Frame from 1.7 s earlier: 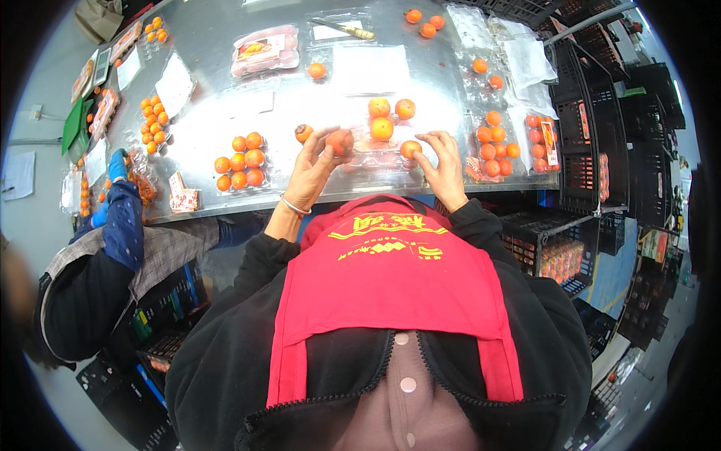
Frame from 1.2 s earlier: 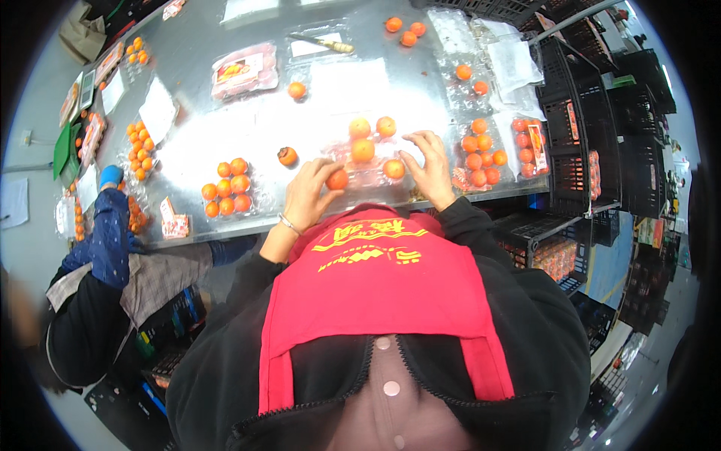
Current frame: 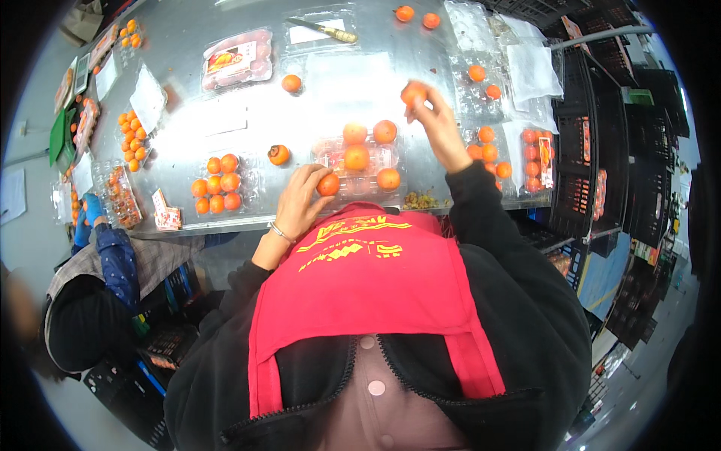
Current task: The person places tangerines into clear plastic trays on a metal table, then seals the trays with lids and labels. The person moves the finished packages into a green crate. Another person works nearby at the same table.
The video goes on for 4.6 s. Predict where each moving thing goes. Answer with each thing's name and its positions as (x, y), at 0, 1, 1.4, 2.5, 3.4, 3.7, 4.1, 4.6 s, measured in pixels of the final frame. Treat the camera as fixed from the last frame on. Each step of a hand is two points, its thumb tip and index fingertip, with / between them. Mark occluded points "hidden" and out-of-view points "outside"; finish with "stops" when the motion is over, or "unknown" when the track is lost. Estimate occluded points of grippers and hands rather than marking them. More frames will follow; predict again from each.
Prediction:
orange tangerine: (413, 94) (387, 154) stops
orange tangerine: (431, 20) (431, 20) (429, 25) (357, 183) stops
orange tangerine: (404, 14) (404, 14) (404, 14) (404, 14) (406, 16) (399, 14) (382, 65) (335, 140)
right hand: (415, 100)/(409, 88) (424, 43)/(427, 30) (421, 28)/(429, 22) (363, 193)/(359, 171) (396, 19)/(413, 8) (385, 18)/(398, 6) (370, 73)/(383, 53) (337, 149)/(336, 124)

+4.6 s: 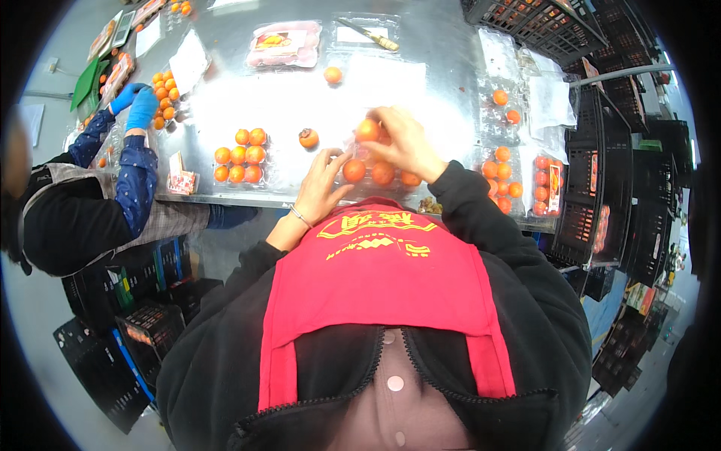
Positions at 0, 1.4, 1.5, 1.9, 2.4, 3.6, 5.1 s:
clear plastic clamshell tray: (382, 156) (382, 156) (382, 156) (382, 156) (382, 156) (437, 97) (442, 84)
orange tangerine: (354, 170) (354, 170) (354, 170) (354, 170) (354, 170) (409, 107) (420, 88)
orange tangerine: (410, 177) (410, 177) (410, 177) (410, 177) (410, 177) (459, 127) (457, 110)
orange tangerine: (413, 152) (413, 152) (413, 152) (413, 152) (413, 152) (466, 108) hidden
orange tangerine: (382, 174) (382, 174) (382, 174) (382, 174) (382, 174) (436, 116) hidden
orange tangerine: (367, 131) hidden hidden (356, 150) (356, 150) (411, 86) (422, 75)
yellow-orange tangerine with dark stem: (309, 138) (349, 119) (355, 126) (354, 118) (330, 86) stops
orange tangerine: (499, 98) (499, 98) (499, 98) (499, 98) (499, 98) (499, 98) (478, 94)
left hand: (350, 188)/(349, 155) (323, 113)/(356, 117) (332, 118)/(359, 128) (351, 129)/(351, 106) (325, 100)/(318, 79) (390, 81)/(392, 75) (455, 89)/(461, 98)
right hand: (368, 140)/(372, 116) (353, 143)/(359, 106) (355, 145)/(362, 111) (369, 137)/(372, 108) (441, 131)/(448, 121) (467, 132)/(467, 128) (476, 104)/(485, 86)

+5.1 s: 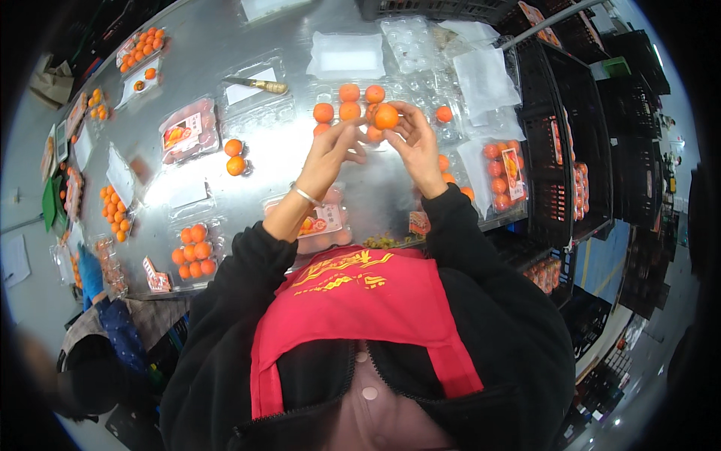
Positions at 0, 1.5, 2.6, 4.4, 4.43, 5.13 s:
orange tangerine: (385, 116) (346, 98) (323, 94) stops
left hand: (352, 129)/(365, 130) (335, 145)/(329, 135) (327, 159)/(334, 155) (402, 228)/(412, 217) stops
right hand: (384, 131)/(390, 104) (345, 111)/(346, 91) (432, 92)/(437, 72) (447, 216)/(440, 222) stops

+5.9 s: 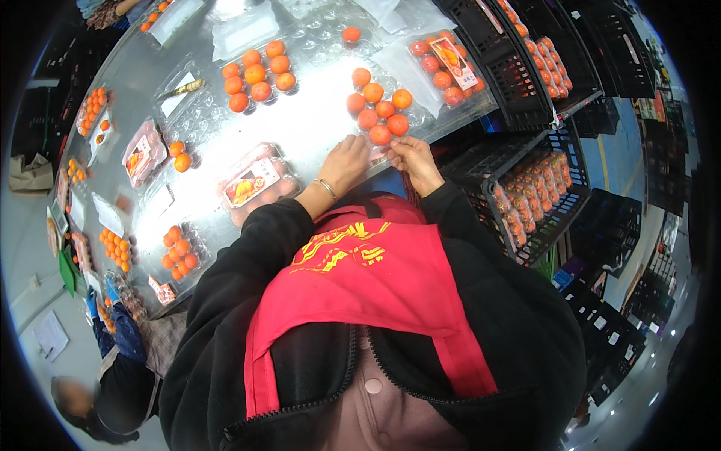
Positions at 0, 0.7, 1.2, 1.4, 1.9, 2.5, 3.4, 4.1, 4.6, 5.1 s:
orange tangerine: (285, 81) (285, 81) (285, 81) (285, 81) (285, 81) (285, 81) (285, 81) (285, 81) (285, 81) (299, 87)
small red and white label: hidden hidden (345, 151) (328, 146) (314, 133) (316, 125) (316, 126) (317, 124) (246, 72) (275, 83)
red and white label sheet: hidden hidden (344, 154) (326, 149) (311, 137) (313, 139) (316, 143) (321, 150) (340, 176) (340, 176)
left hand: (360, 164)/(362, 154) (353, 164)/(357, 156) (320, 157)/(319, 149) (307, 152)/(305, 149) (306, 124)/(324, 123) (320, 135)/(322, 113) (306, 133)/(324, 124) (309, 133)/(315, 131) (337, 128)/(330, 116) (268, 105)/(272, 104)
right hand: (393, 142)/(390, 146) (392, 143)/(391, 145) (379, 156)/(384, 153) (353, 136)/(359, 125) (336, 146)/(336, 142) (307, 136)/(316, 131) (315, 127)/(321, 124) (325, 131)/(325, 111) (273, 60)/(254, 60) (257, 17)/(255, 5)

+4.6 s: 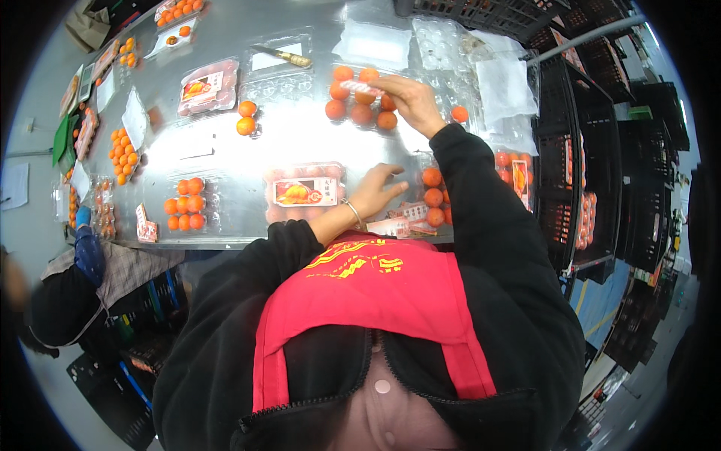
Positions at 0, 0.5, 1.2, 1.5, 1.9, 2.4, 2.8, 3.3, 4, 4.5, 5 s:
clear plastic clamshell tray: (364, 97) (366, 102) (368, 76) (370, 80) (370, 77) (417, 58) (625, 128) (575, 158) hidden hidden hidden
small red and white label: (360, 87) (369, 108) hidden hidden hidden hidden hidden hidden hidden hidden hidden
labeled clear box of tangerines: hidden hidden hidden hidden hidden hidden hidden hidden hidden (468, 409) (474, 385)
left hand: (403, 186)/(401, 170) (357, 127)/(356, 127) (346, 101)/(349, 103) (353, 97)/(351, 102) (358, 94)/(361, 100) (392, 71)/(394, 63) (536, 113)/(533, 81) (229, 225)/(232, 222) (299, 232)/(309, 230) (345, 248)/(350, 249) (362, 321)/(360, 319)
right hand: (390, 94)/(375, 81) (387, 38)/(391, 25) (375, 130)/(378, 98) (387, 120)/(388, 120) (380, 102)/(380, 104) (414, 102)/(419, 64) (616, 146)/(625, 149) (574, 167)/(577, 159) (349, 265)/(352, 274) (400, 354)/(398, 349) (461, 377)/(461, 384)

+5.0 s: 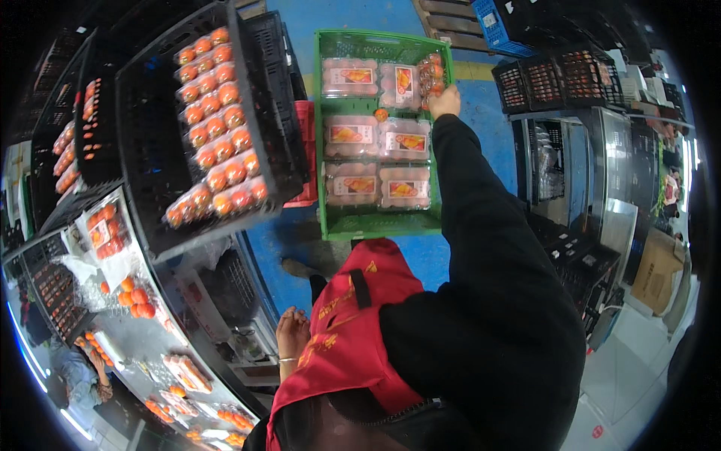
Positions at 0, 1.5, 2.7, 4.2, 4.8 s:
labeled clear box of tangerines: (431, 79) (325, 231) (183, 399) (186, 404) (174, 415)
small orange tangerine: (381, 114) (389, 118) (221, 357) hidden hidden
left hand: (287, 312)/(291, 308) (325, 274)/(316, 255) (190, 362)/(191, 355) (210, 369)/(207, 359) (209, 372)/(210, 363)
right hand: (431, 92)/(446, 88) (392, 124)/(389, 113) (212, 356)/(215, 353) (185, 344)/(180, 335) (157, 336)/(159, 333)

